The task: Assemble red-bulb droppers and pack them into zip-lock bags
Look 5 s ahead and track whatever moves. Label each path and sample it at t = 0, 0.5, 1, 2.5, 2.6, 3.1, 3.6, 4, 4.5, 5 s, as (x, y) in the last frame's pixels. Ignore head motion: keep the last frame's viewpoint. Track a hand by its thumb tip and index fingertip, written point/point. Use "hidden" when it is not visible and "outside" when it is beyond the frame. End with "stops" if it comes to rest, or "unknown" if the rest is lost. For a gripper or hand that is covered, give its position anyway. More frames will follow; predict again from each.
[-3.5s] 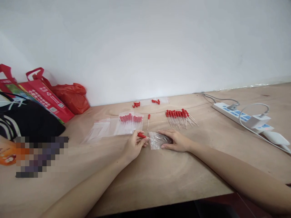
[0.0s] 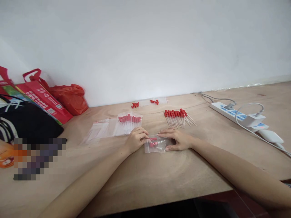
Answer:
red-bulb dropper: (190, 119) (189, 117) (189, 116) (169, 129) (168, 130) (152, 139) (151, 141) hidden hidden hidden
red-bulb dropper: hidden hidden hidden (188, 119) (188, 119) (188, 119) (188, 119) (188, 118) (187, 116) (177, 122)
left hand: (151, 140)/(149, 140) (141, 143)/(150, 141) (143, 142)/(149, 143) (150, 147)/(153, 139) (151, 147)/(154, 138) (150, 147)/(153, 136) (150, 148)/(153, 135) (149, 149)/(156, 145) (149, 149)/(156, 143) (148, 149)/(150, 139)
right hand: (167, 152)/(157, 136) (176, 118)/(176, 118) (184, 116)/(185, 113) (170, 124)/(173, 124) (171, 123)/(175, 125) (160, 135)/(161, 133) (156, 136)/(160, 134) (187, 115)/(188, 114) (187, 117)/(189, 116) (176, 123)/(181, 111)

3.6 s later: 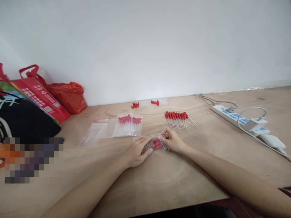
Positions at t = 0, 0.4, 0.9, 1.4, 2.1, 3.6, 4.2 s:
red-bulb dropper: (191, 121) (190, 120) (189, 118) (179, 124) (169, 133) hidden hidden
left hand: (151, 150)/(155, 137) (150, 152)/(157, 147) (150, 152)/(157, 146) (149, 151)/(151, 141) (149, 151)/(151, 137) (149, 151)/(156, 146) (150, 151)/(157, 145)
right hand: (157, 138)/(161, 136) (189, 117)/(190, 116) (188, 119)/(190, 118) (178, 125)/(183, 112) (171, 130)/(175, 128) (175, 123)/(174, 123) unknown

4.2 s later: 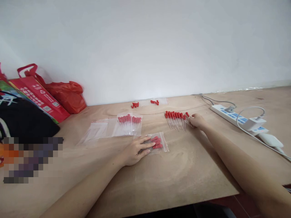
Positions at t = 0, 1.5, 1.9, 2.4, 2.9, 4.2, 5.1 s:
clear zip-lock bag: (156, 144) (154, 144) (153, 143) (153, 143) (151, 144) (154, 136) (150, 121)
red-bulb dropper: hidden (170, 133) (153, 140) hidden hidden hidden hidden
left hand: (149, 151)/(156, 145) (149, 150)/(152, 137) (149, 150)/(152, 137) (149, 150)/(153, 138) (149, 151)/(153, 137) (150, 156)/(158, 146) (107, 125)/(100, 120)

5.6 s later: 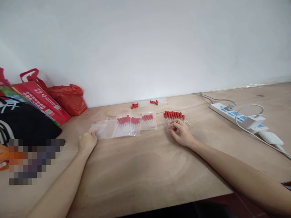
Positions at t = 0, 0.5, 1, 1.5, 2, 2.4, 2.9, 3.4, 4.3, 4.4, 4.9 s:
clear zip-lock bag: (90, 133) (91, 130) (154, 141) (154, 141) (155, 141) (158, 143) stops
red-bulb dropper: (186, 121) (186, 121) (186, 121) (186, 121) (186, 121) (186, 121) (185, 119) (188, 120) (159, 138) (157, 141) (155, 144)
left hand: (94, 131)/(93, 133) (93, 130)/(94, 132) (155, 152)/(157, 141) (154, 152)/(157, 142) (149, 148)/(153, 137) (146, 151)/(151, 143) (147, 150)/(151, 143) (147, 151)/(151, 143) (146, 150)/(150, 139) (146, 150)/(150, 140) (146, 150)/(147, 145)
right hand: (172, 130)/(169, 130) (171, 131)/(169, 131) (168, 139)/(166, 141) (168, 141)/(164, 140) (168, 161)/(159, 152) (175, 126)/(175, 130) (182, 116)/(185, 120) (188, 110)/(189, 114) (164, 138)/(168, 135) (164, 140)/(168, 138) (180, 117)/(181, 117)

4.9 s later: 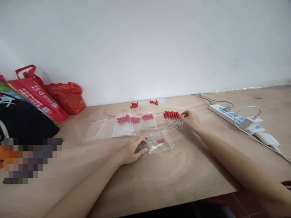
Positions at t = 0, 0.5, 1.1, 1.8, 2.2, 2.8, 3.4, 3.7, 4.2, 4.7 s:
red-bulb dropper: (183, 120) (184, 121) (168, 132) (157, 141) (154, 140) (154, 140) (154, 140) hidden hidden hidden
red-bulb dropper: hidden hidden hidden hidden hidden (181, 119) (174, 129) (158, 140) (155, 141) hidden
right hand: (180, 118)/(181, 117) (182, 113)/(183, 117) (174, 124)/(177, 125) (163, 140)/(165, 142) (169, 128)/(172, 132) (178, 118)/(181, 114) (174, 125)/(177, 123) (167, 135)/(169, 132) (163, 140)/(166, 142) (181, 119)/(183, 117)

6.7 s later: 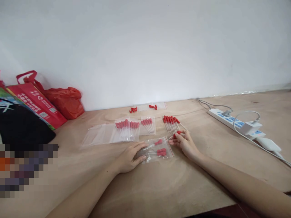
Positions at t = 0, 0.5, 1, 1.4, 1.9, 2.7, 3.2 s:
red-bulb dropper: (173, 136) (155, 146) hidden hidden hidden hidden hidden
red-bulb dropper: hidden (183, 126) (182, 125) (182, 128) (166, 142) (155, 145) hidden
left hand: (145, 157)/(148, 147) (145, 157)/(148, 145) (144, 158)/(150, 153) (144, 157)/(151, 150) (144, 157)/(151, 150) (145, 157)/(153, 152) (145, 155)/(150, 145)
right hand: (174, 133)/(178, 133) (165, 146)/(162, 148) (179, 125)/(181, 122) (179, 125)/(185, 117) (169, 142)/(171, 141) (167, 144)/(167, 149) (163, 147)/(167, 145)

